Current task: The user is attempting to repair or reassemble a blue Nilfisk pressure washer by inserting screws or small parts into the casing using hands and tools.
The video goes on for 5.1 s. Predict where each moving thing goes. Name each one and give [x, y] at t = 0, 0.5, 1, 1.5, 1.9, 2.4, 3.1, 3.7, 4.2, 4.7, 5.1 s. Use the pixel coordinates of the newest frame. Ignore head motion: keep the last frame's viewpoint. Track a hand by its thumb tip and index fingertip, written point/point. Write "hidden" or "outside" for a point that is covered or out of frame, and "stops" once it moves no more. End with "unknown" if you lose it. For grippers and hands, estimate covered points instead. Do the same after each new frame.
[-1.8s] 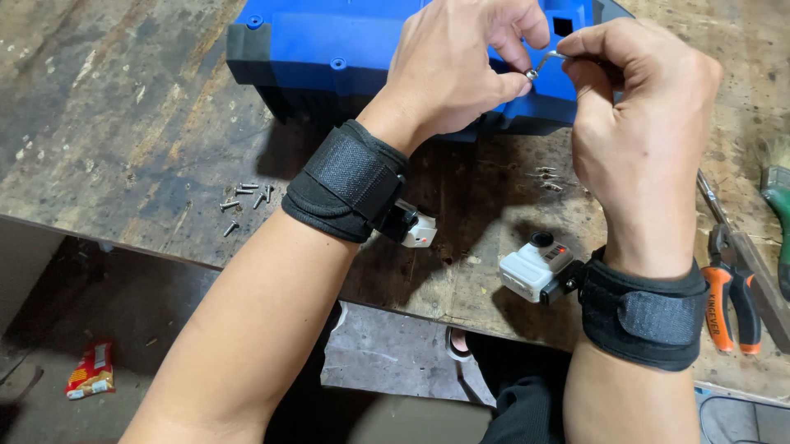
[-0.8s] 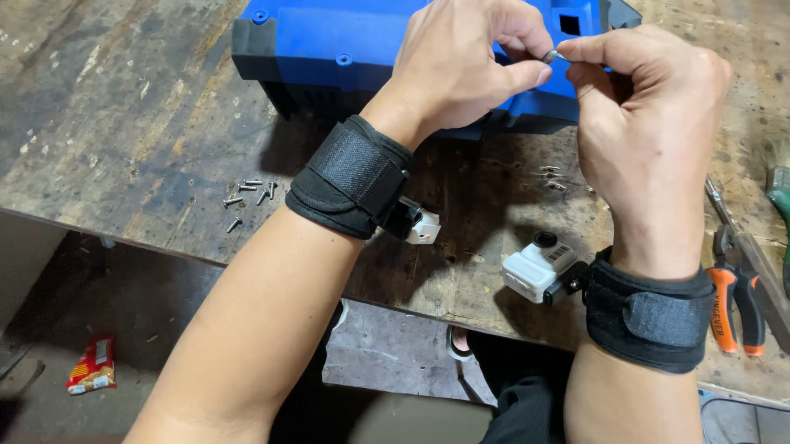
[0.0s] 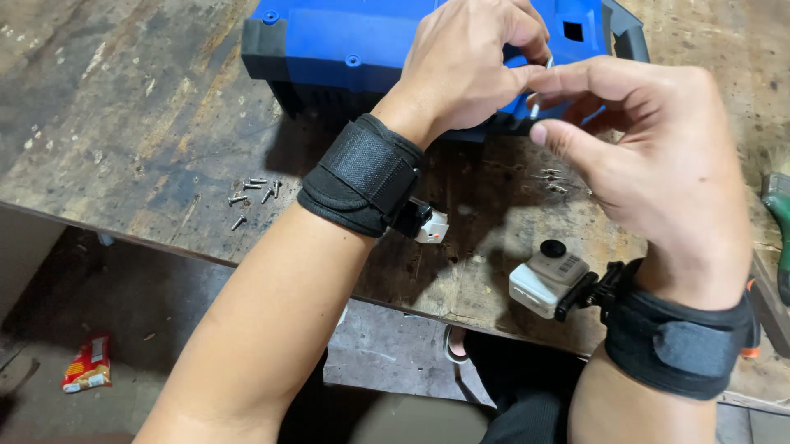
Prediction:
silver L-shaped hex key: [539, 99] [540, 100] [529, 69] [547, 52] [548, 41] [566, 34] [586, 39] [584, 76] [563, 84] [538, 91] [510, 114]
left hand: [539, 74]/[529, 58] [537, 71]/[528, 57] [546, 9]/[560, 3] [530, 50]/[536, 33] [550, 53]/[542, 34] [567, 58]/[569, 21] [542, 63]/[569, 59] [535, 78]/[557, 20] [535, 78]/[548, 37] [542, 133]/[563, 27] [502, 84]/[528, 65]
right hand: [539, 130]/[531, 86] [565, 93]/[551, 57] [570, 79]/[560, 63] [567, 63]/[565, 67] [580, 78]/[564, 63] [589, 62]/[571, 46] [613, 77]/[613, 40] [619, 100]/[615, 86] [560, 125]/[565, 106] [552, 137]/[540, 79] [553, 135]/[554, 72]

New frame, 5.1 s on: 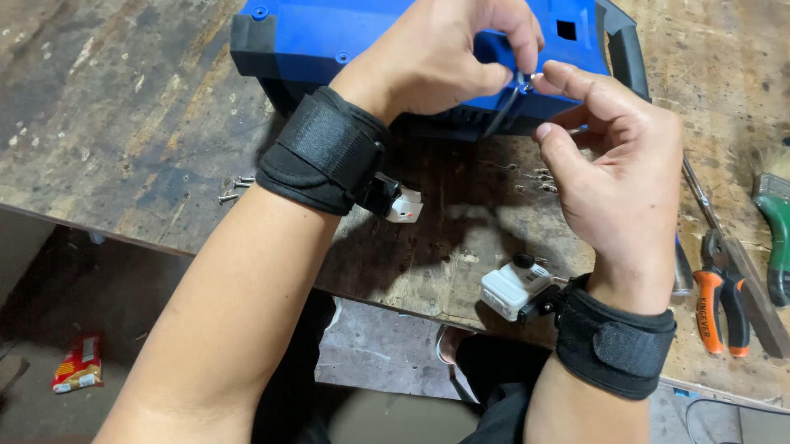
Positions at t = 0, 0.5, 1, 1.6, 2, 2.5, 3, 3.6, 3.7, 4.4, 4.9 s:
silver L-shaped hex key: [504, 109] [425, 183] hidden hidden hidden outside [572, 21] [570, 27] [572, 27] [576, 17] [562, 18]
small silver screw: [526, 84] [532, 77] [538, 54] [538, 54] [529, 61] [518, 68] [525, 69] [528, 73] [530, 74] [539, 68] [543, 60]
left hand: [495, 79]/[522, 60] [509, 76]/[529, 47] [517, 50]/[537, 36] [513, 46]/[560, 14] [521, 64]/[532, 50] [509, 81]/[519, 70] [519, 82]/[517, 69] [525, 86]/[523, 67] [522, 87]/[524, 68] [542, 81]/[539, 50] [544, 74]/[534, 58]
right hand: [545, 129]/[546, 66] [518, 167]/[510, 146] [439, 193]/[434, 181] [473, 199]/[469, 188] [586, 104]/[580, 97] [596, 28]/outside [559, 35]/[548, 30] [555, 39]/[542, 43] [560, 36]/[546, 40] [545, 34]/[555, 59] outside

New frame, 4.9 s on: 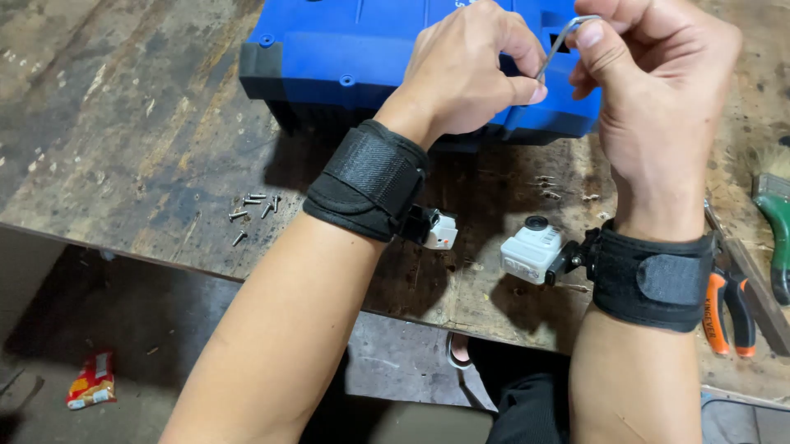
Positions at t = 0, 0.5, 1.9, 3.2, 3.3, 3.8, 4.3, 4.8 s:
small silver screw: [536, 81] hidden hidden hidden hidden hidden hidden [524, 93]
left hand: [537, 94]/[527, 79] [538, 96]/[528, 78] [534, 92]/[513, 69] [535, 93]/[523, 69] [533, 94]/[520, 70] [527, 100]/[524, 72] [530, 101]/[525, 69] [523, 101]/[511, 79]
right hand: [583, 18]/[582, 16] [546, 54]/[543, 40] [535, 64]/[540, 47] [527, 67]/[546, 76] [526, 68]/[547, 62] [513, 73]/[541, 87] [524, 78]/[545, 82] [530, 79]/[539, 77]

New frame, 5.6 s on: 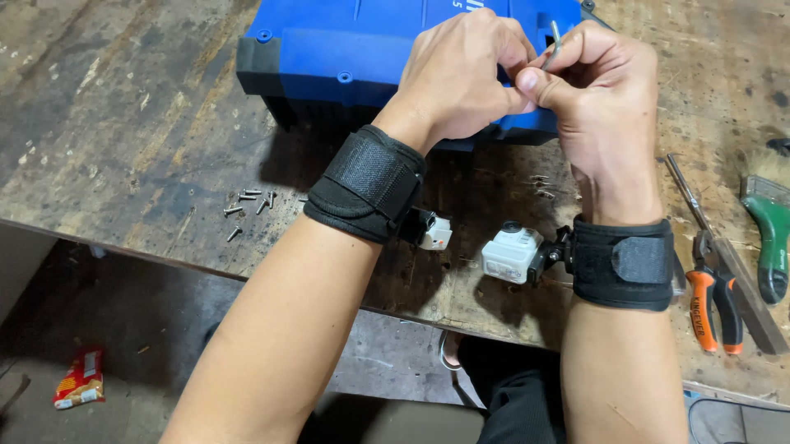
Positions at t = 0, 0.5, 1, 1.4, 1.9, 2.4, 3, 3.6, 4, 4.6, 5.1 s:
silver L-shaped hex key: [548, 54] [544, 59] [539, 59] [541, 68] [542, 72] [535, 74] [588, 37] [593, 47] [555, 73] [496, 132] [527, 107]
blue Nilfisk pressure washer: [421, 49] [421, 49] [421, 49] [421, 49] [421, 49] [421, 49] [421, 49] [421, 49] [421, 49] [434, 36] [451, 40]
left hand: [529, 101]/[518, 77] [527, 99]/[517, 82] [524, 103]/[513, 88] [526, 99]/[515, 88] [527, 104]/[521, 91] [522, 103]/[514, 89] [504, 124]/[518, 73] [285, 204]/[305, 181] [300, 198]/[301, 198] outside [324, 90]/[326, 86]
right hand: [523, 74]/[541, 85] [547, 40]/[542, 21] [537, 38]/[544, 25] [546, 36]/[565, 56] [545, 32]/[561, 58] [544, 30]/[568, 59] outside/[628, 35] [649, 16]/[631, 48] [581, 3]/[577, 58] [502, 84]/[501, 112] [545, 46]/[546, 92]

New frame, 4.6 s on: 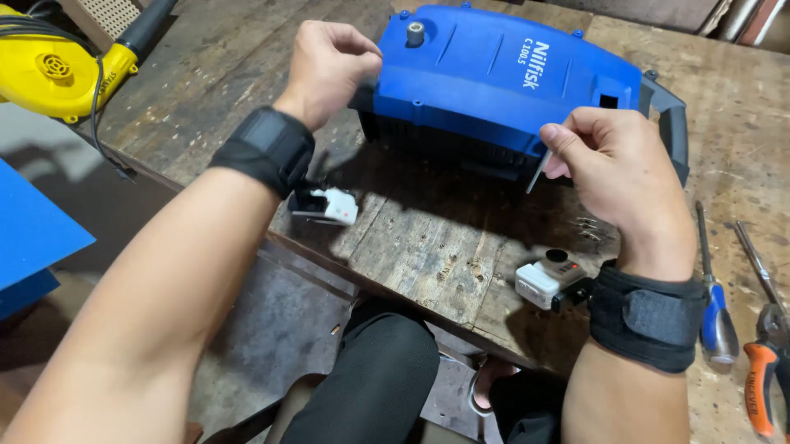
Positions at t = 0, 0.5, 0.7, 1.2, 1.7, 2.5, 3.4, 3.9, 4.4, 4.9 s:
silver L-shaped hex key: [541, 168] [566, 149] [569, 147] [553, 125] [537, 105] [532, 117] [529, 119] [529, 125] [526, 117] [524, 107]
small silver screw: hidden hidden hidden hidden [503, 144] [507, 145] [513, 144] [513, 144] [519, 136] [514, 136]
left hand: [375, 59]/[378, 56] [407, 125]/[409, 123] [417, 124]/[418, 120] [494, 132]/[500, 125] [496, 138]/[501, 133] [502, 152]/[506, 117] [512, 157]/[506, 145] [514, 155]/[505, 146] [521, 142]/[513, 139] [514, 142]/[509, 138]
right hand: [547, 129]/[547, 152] [582, 102]/[584, 138] [589, 101]/[591, 139] [574, 89]/[578, 115] [558, 79]/[557, 96] [561, 91]/[558, 115] [555, 93]/[558, 119] [555, 100]/[555, 116] [533, 92]/[526, 74] [561, 99]/[552, 101]

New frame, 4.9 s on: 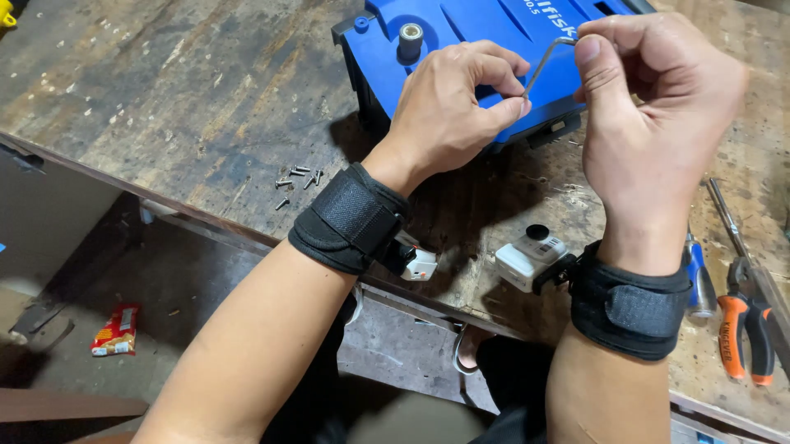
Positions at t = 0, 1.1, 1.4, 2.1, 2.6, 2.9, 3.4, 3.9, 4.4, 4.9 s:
silver L-shaped hex key: [546, 60] [527, 74] [528, 72] [528, 88] [544, 79] [537, 80] [539, 82] [543, 77] [535, 97] [547, 80]
right hand: [596, 51]/[583, 52] [553, 61]/[542, 49] [540, 65]/[546, 47] [532, 22]/[527, 35] [559, 44]/[545, 29] [538, 48]/[537, 30] [557, 71]/[584, 105] [577, 71]/[545, 56] [560, 58]/[580, 107] [565, 42]/[547, 44]

